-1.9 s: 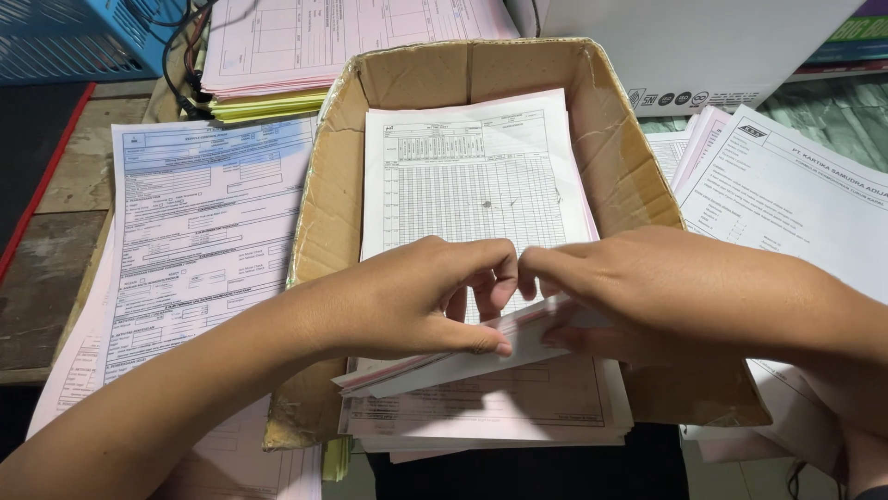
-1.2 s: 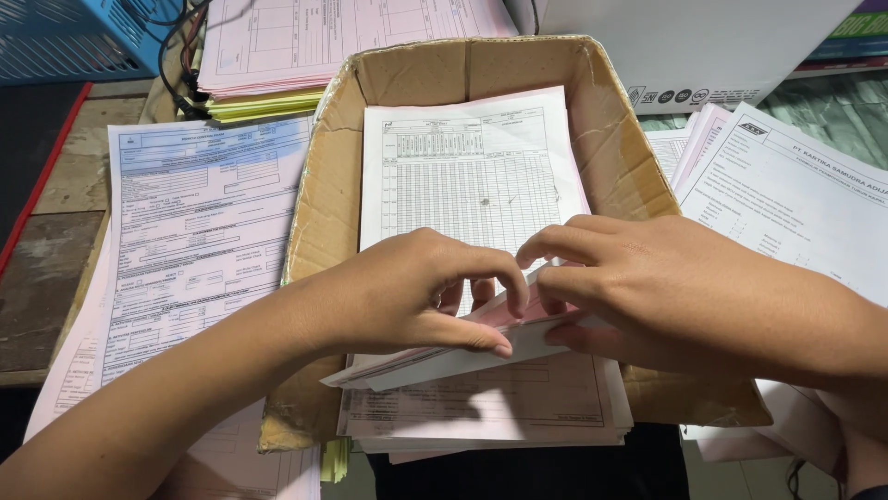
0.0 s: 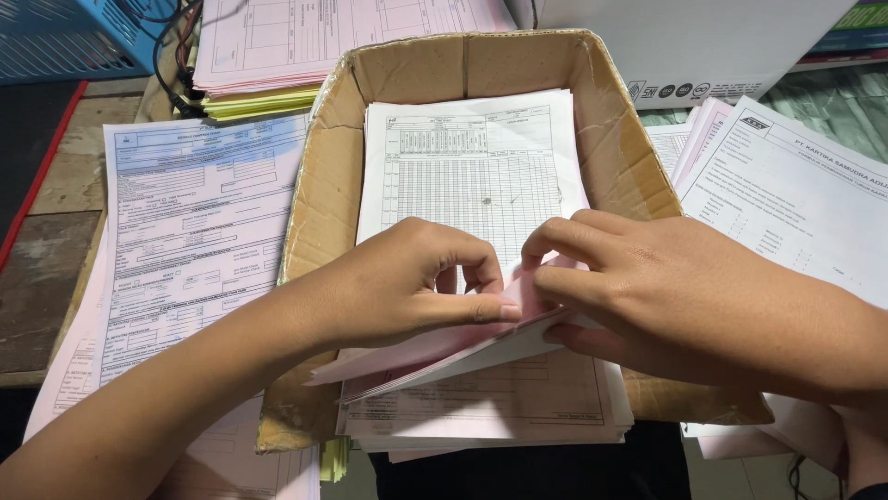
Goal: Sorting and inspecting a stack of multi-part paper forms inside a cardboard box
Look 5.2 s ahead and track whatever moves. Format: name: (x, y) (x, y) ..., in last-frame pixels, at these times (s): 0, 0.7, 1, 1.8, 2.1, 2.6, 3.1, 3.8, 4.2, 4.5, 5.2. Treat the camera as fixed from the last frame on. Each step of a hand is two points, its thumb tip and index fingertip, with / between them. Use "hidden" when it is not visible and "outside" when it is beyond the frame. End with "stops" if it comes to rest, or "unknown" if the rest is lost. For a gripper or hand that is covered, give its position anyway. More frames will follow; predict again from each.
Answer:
left hand: (516, 317)/(480, 320) (510, 331)/(499, 332) (502, 318)/(494, 311) (509, 315)/(490, 306) (506, 305)/(483, 289) (503, 318)/(505, 319) (490, 320)/(469, 307) (507, 317)/(513, 330) (521, 335)/(514, 335) (526, 346)/(517, 333) (521, 323)/(508, 326)
right hand: (557, 327)/(552, 300) (552, 315)/(559, 298) (544, 314)/(543, 270) (551, 320)/(576, 293) (547, 314)/(570, 284) (547, 310)/(577, 291) (601, 278)/(601, 256) (580, 290)/(585, 284) (579, 322)/(561, 299) (565, 314)/(551, 304) (554, 322)/(551, 282)

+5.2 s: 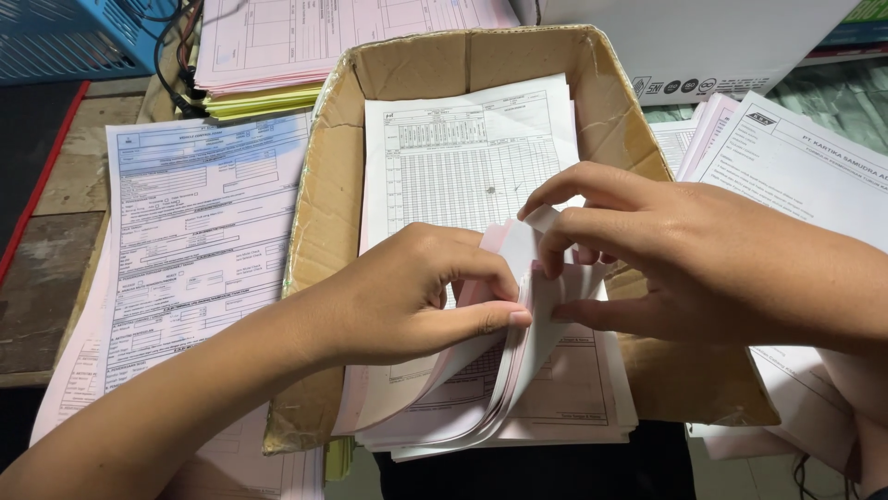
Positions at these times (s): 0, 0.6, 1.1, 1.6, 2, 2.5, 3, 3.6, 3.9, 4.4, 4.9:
left hand: (524, 321)/(512, 324) (522, 315)/(510, 318) (516, 304)/(508, 313) (518, 305)/(511, 313) (517, 296)/(505, 304) stops
right hand: (557, 320)/(555, 280) (557, 312)/(554, 271) (557, 307)/(554, 256) (563, 299)/(569, 280) (570, 287)/(574, 276) (570, 290)/(553, 256) (560, 291)/(543, 261) (569, 289)/(554, 261) (565, 289)/(555, 260) (560, 291)/(554, 258) (570, 289)/(553, 260)

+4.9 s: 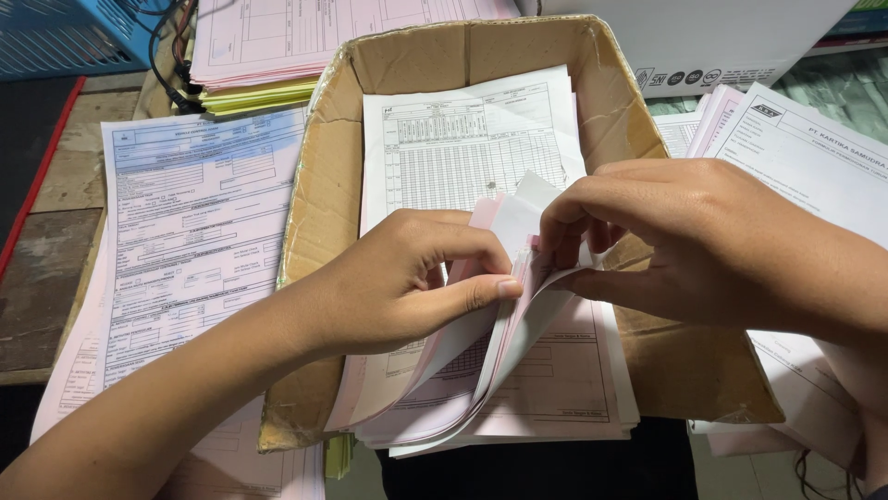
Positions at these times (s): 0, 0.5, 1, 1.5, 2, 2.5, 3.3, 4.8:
right hand: (570, 287)/(554, 257) (571, 283)/(549, 256) (570, 285)/(554, 252) (564, 285)/(558, 250) (564, 283)/(568, 270) (569, 281)/(544, 248) (563, 283)/(573, 278) (572, 282)/(544, 251)

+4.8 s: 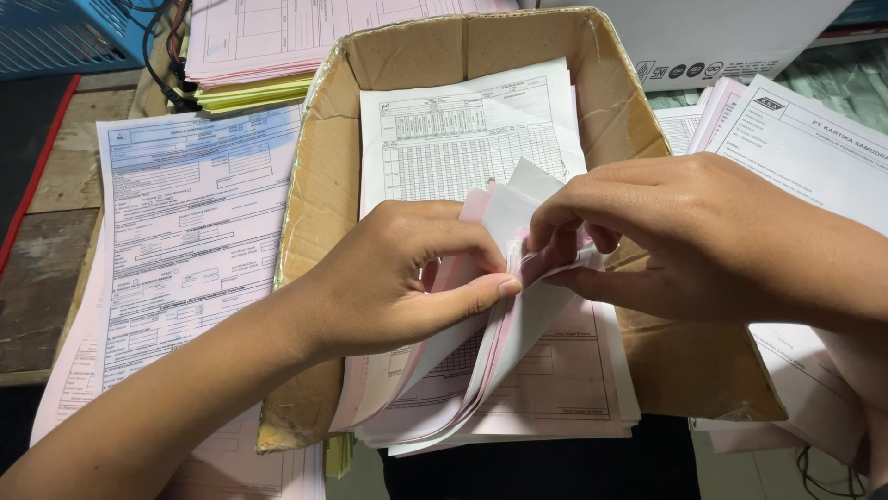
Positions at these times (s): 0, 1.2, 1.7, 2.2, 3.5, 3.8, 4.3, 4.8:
right hand: (571, 279)/(542, 249) (556, 275)/(552, 258) (566, 271)/(555, 257) (557, 273)/(551, 262) (554, 273)/(559, 269) stops

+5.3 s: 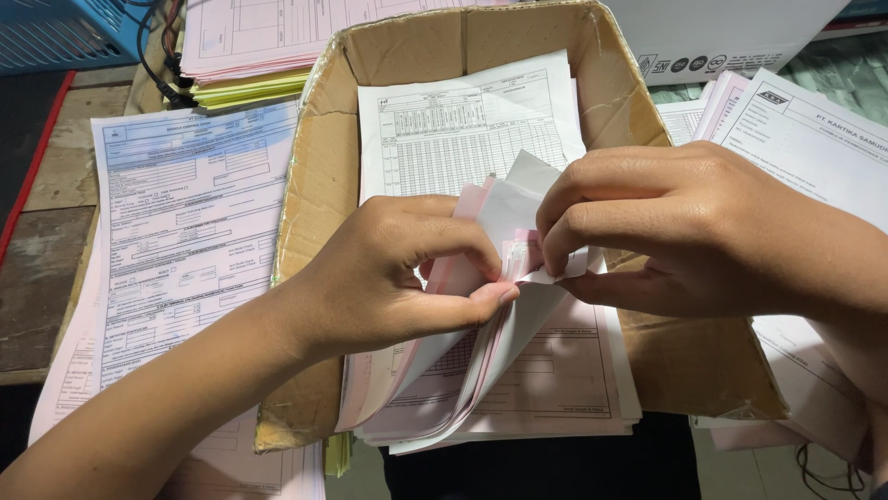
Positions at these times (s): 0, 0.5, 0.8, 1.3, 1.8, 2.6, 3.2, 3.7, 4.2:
sheaf of white and pink forms with a grid-printed top sheet: (473, 194) (474, 194) (473, 196) (484, 213) (487, 214) (489, 204) (528, 258) (581, 189) (594, 23)
left hand: (511, 295)/(491, 290) (511, 294)/(492, 290) (512, 295)/(495, 292) (509, 296)/(527, 297) (512, 303)/(516, 291) (459, 271)/(425, 274) (488, 276)/(521, 154) (440, 49)/outside outside
right hand: (555, 271)/(557, 268) (547, 273)/(543, 230) (551, 275)/(531, 212) (591, 312)/(591, 307) (587, 304)/(591, 296) (595, 220)/(611, 190) (594, 232)/(551, 179) (691, 142)/outside unknown

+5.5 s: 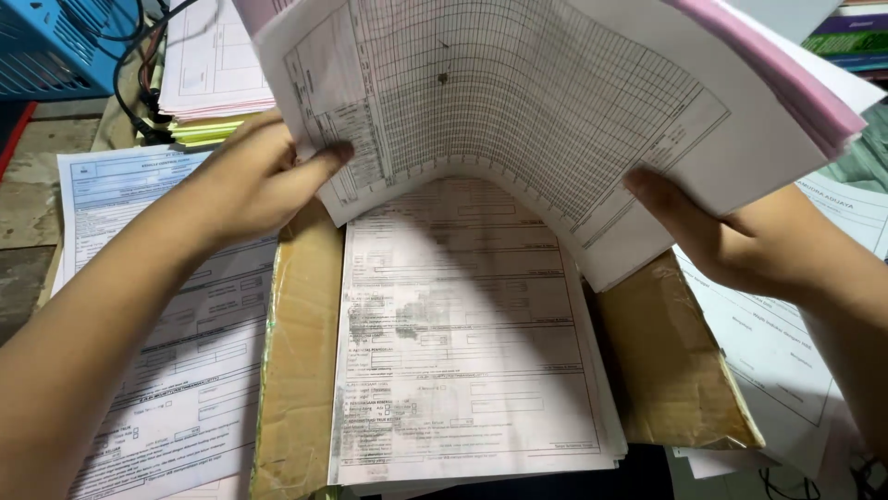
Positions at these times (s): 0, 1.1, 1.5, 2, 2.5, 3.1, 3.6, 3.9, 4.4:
sheaf of white and pink forms with a grid-printed top sheet: (520, 104) (481, 256) (457, 248) (450, 235) (486, 256) (469, 250) (458, 275) (456, 270) (467, 237)
left hand: (346, 148)/(364, 144) (429, 104)/(458, 96) (408, 93)/(440, 69) (396, 77)/(439, 80) (414, 101)/(431, 104) (431, 105)/(443, 99) (433, 132)/(434, 116) (555, 255)/(552, 191) (509, 338)/(597, 286)
right hand: (644, 169)/(647, 176) (632, 416)/(588, 311) (620, 408)/(559, 356) (649, 451)/(551, 333) (594, 214)/(564, 192) (651, 425)/(534, 369) (565, 392)/(548, 381) (612, 371)/(568, 316) (578, 464)/(621, 473)

